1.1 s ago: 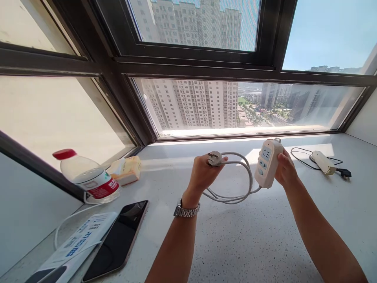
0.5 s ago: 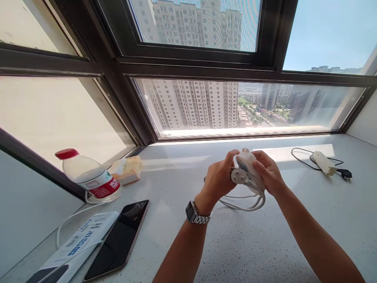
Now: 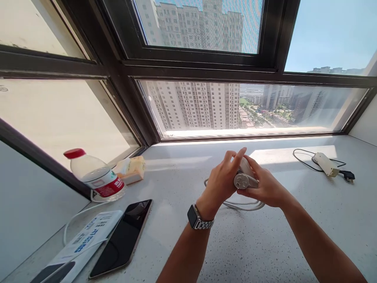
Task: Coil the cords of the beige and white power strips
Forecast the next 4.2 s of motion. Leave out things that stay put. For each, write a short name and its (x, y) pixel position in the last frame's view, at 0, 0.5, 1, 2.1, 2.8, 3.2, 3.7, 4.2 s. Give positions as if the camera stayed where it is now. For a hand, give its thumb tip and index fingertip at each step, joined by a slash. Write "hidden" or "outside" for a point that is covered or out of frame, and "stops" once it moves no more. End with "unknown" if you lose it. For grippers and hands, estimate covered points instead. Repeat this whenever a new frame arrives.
white power strip with grey cord: (246, 173) (248, 180) (250, 184) (259, 167) (252, 174) (257, 169) (299, 166) (298, 166)
left hand: (235, 174)/(245, 150) (239, 177)/(260, 158) (250, 200)/(262, 163) (255, 171)/(257, 162) (252, 187)/(258, 178) (258, 194)/(254, 176) (256, 194)/(253, 182) (239, 199)/(237, 204)
right hand: (236, 191)/(238, 156) (246, 192)/(235, 166) (249, 199)/(238, 179) (256, 152)/(254, 162) (251, 172)/(252, 172) (261, 166)/(262, 166) (298, 164)/(315, 170) (293, 174)/(298, 174)

